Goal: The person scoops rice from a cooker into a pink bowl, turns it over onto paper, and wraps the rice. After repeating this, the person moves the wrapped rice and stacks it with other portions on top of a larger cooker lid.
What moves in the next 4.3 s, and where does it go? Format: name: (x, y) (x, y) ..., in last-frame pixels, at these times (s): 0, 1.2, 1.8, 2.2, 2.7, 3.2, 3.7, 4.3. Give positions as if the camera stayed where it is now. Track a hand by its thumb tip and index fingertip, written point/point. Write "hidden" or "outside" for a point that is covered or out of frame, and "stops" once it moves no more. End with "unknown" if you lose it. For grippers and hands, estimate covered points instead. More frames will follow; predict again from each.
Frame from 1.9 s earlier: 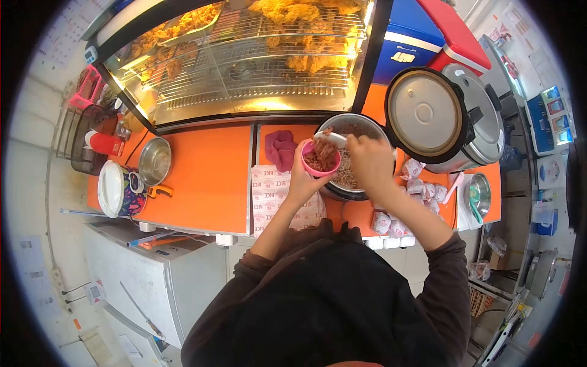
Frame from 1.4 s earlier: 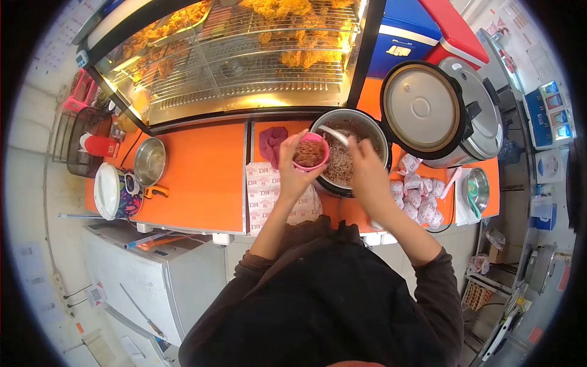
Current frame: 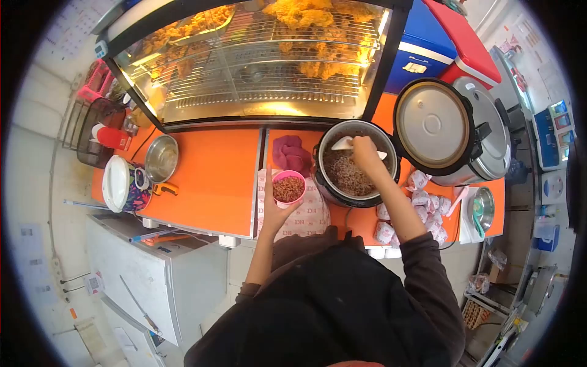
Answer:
pink bowl: (288, 189) (315, 196) (324, 184) (333, 171) (287, 182) (285, 177) (300, 188) (293, 186)
white rice paddle: (349, 144) (348, 181) (357, 154) (378, 138) (366, 192) (369, 182) (360, 185) (350, 177)
left hand: (303, 202)/(266, 167) (327, 213)/(296, 169) (336, 203)/(306, 153) (345, 191)/(321, 142) (303, 198)/(269, 164) (301, 192)/(268, 160) (313, 205)/(289, 169) (308, 202)/(280, 166)
right hand: (353, 147)/(349, 146) (354, 181)/(357, 183) (368, 161)/(370, 167) (385, 151)/(385, 147) (374, 189)/(369, 186) (373, 178)/(375, 178) (365, 182)/(364, 178) (357, 173)/(358, 171)

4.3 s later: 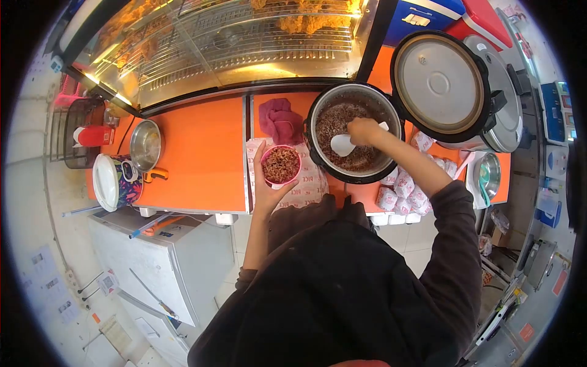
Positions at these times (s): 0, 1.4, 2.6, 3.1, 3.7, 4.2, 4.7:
pink bowl: (281, 165) (301, 153) (303, 155) (311, 178) (236, 241) (167, 302) (143, 305)
white rice paddle: (348, 143) (317, 148) (320, 144) (320, 185) (290, 203) (285, 179) (106, 213)
left hand: (300, 182)/(263, 143) (318, 171)/(287, 126) (321, 172)/(268, 125) (330, 194)/(265, 142) (257, 243)/(200, 239) (177, 302)/(152, 307) (148, 301)/(136, 311)
right hand: (355, 138)/(356, 135) (343, 161)/(332, 143) (353, 156)/(339, 136) (344, 193)/(322, 177) (304, 213)/(295, 191) (290, 193)/(289, 178) (108, 216)/(103, 211)

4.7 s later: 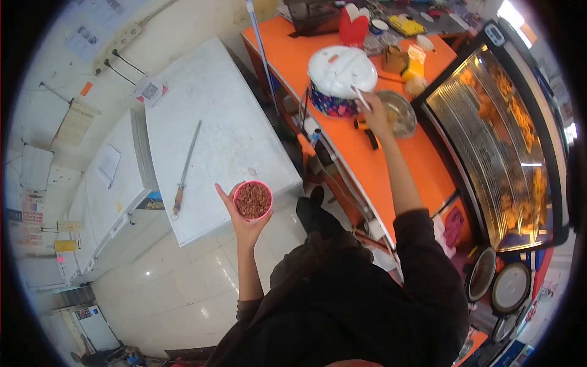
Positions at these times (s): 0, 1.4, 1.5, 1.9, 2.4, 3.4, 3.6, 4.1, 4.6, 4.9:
pink bowl: (252, 201) (289, 87) (296, 88) (323, 98) (333, 103) (328, 97) (333, 97) (326, 94) (331, 95) (326, 93)
white rice paddle: (361, 98) outside (366, 18) (370, 62) (354, 69) (344, 50) (338, 58) (348, 59) (332, 55) (340, 57)
left hand: (273, 210)/(216, 186) (304, 95)/(266, 76) (309, 94)/(272, 77) (329, 109)/(318, 84) (335, 116)/(332, 90) (334, 109)/(325, 85) (340, 108)/(331, 86) (334, 104)/(324, 85) (338, 106)/(328, 87) (334, 103)/(321, 84)
right hand: (358, 102)/(358, 91) (389, 2)/(394, 3) (378, 25)/(377, 26) (378, 62)/(377, 59) (357, 71)/(355, 67) (352, 49)/(350, 47) (343, 56)/(343, 56) (362, 60)/(354, 55) (337, 54)/(338, 55) (351, 60)/(345, 56)

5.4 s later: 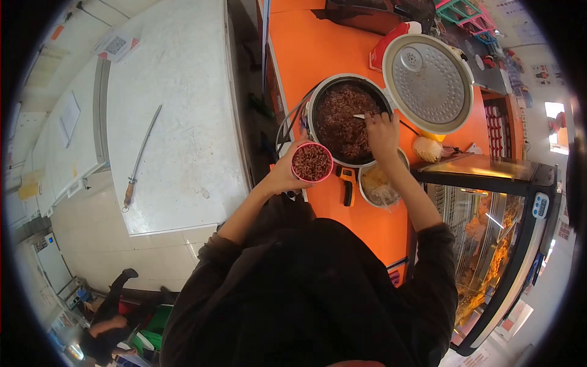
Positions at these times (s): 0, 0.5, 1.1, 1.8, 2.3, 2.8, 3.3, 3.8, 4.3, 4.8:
pink bowl: (312, 162) (303, 159) (346, 98) (355, 108) (355, 106) (354, 117) (353, 119) (354, 120) (362, 122) (362, 124)
white rice paddle: (364, 117) (355, 120) (392, 142) (378, 119) (394, 124) (382, 139) (386, 126) (381, 126) (386, 125) (396, 121)
round portion of red rice: hidden hidden hidden hidden (363, 105) (362, 112) (360, 114) (361, 117) (368, 121) (365, 123)
left hand: (317, 187)/(314, 142) (310, 183)/(303, 138) (332, 103)/(356, 85) (348, 122)/(360, 94) (366, 128)/(352, 92) (357, 138)/(355, 101) (360, 140)/(354, 98) (362, 143)/(356, 103) (367, 146)/(366, 92) (361, 148)/(366, 95)
right hand: (377, 122)/(374, 114) (368, 126)/(368, 123) (395, 147)/(409, 149) (376, 129)/(378, 131) (398, 153)/(403, 144) (391, 160)/(390, 150) (395, 147)/(392, 138) (387, 144)/(385, 137) (393, 143)/(391, 137) (406, 137)/(405, 129)

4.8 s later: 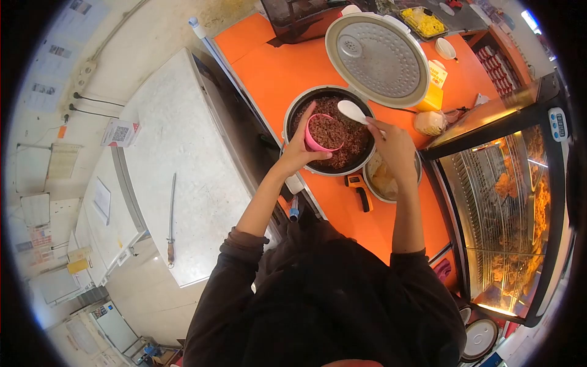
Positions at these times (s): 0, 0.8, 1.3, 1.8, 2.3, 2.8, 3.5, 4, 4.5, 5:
pink bowl: (324, 134) (324, 137) (319, 138) (320, 126) (322, 131) (299, 128) (200, 194) (175, 258) (193, 286) (287, 312)
white rice paddle: (357, 115) (336, 138) (330, 140) (340, 128) (332, 129) (366, 66) (295, 179) (303, 128) (351, 162) (381, 263)
white lid of small floral rice cooker: (377, 61) (377, 61) (377, 61) (377, 61) (377, 61) (376, 59) (328, 120) (332, 125) stops
round portion of red rice: (327, 131) (329, 134) (324, 132) (326, 121) (313, 121) (301, 122) (199, 194) (171, 263) (192, 294) (289, 318)
left hand: (332, 156)/(317, 106) (337, 159)/(320, 116) (330, 165)/(318, 115) (340, 146)/(318, 105) (338, 146)/(310, 109) (314, 149)/(287, 112) (208, 218)/(187, 179) (183, 274)/(166, 245) (197, 300)/(186, 274) (287, 328)/(294, 304)
right hand: (373, 126)/(371, 119) (357, 158)/(353, 144) (351, 169)/(344, 153) (355, 158)/(354, 149) (350, 149)/(346, 136) (389, 104)/(391, 81) (313, 156)/(304, 149) (324, 151)/(319, 134) (343, 183)/(344, 172) (360, 279)/(375, 279)

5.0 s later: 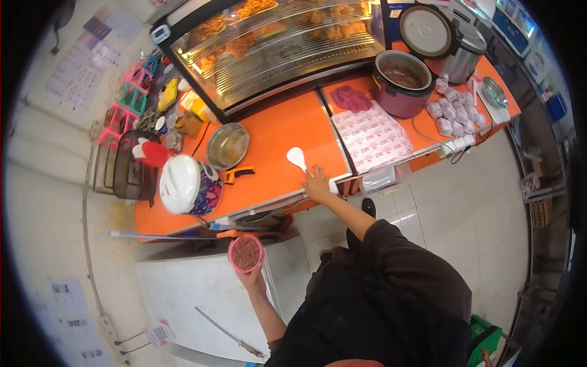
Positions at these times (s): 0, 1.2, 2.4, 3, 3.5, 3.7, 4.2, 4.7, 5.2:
pink bowl: (246, 254) (377, 125) (424, 117) stops
printed rice wrapping paper: (371, 136) (371, 136) (370, 135) (377, 138) (376, 142) (375, 140) (374, 142) (374, 142) (380, 146)
round portion of red rice: (246, 253) (366, 130) (366, 130) (376, 138) (373, 134) (373, 134) hidden hidden hidden
left hand: (262, 261)/(236, 244) (368, 167)/(369, 154) (365, 169)/(362, 164) (362, 161)/(365, 156) (360, 140)/(354, 134) (382, 159)/(381, 143) (386, 157)/(380, 138) (385, 158)/(381, 138) (386, 159)/(380, 145)
right hand: (302, 184)/(309, 169) (371, 130)/(375, 114) (390, 151)/(389, 148) (406, 142)/(405, 141) (396, 136)/(395, 133) (382, 120)/(376, 111) (378, 122)/(368, 115) (377, 124)/(370, 121) (384, 140)/(380, 136)

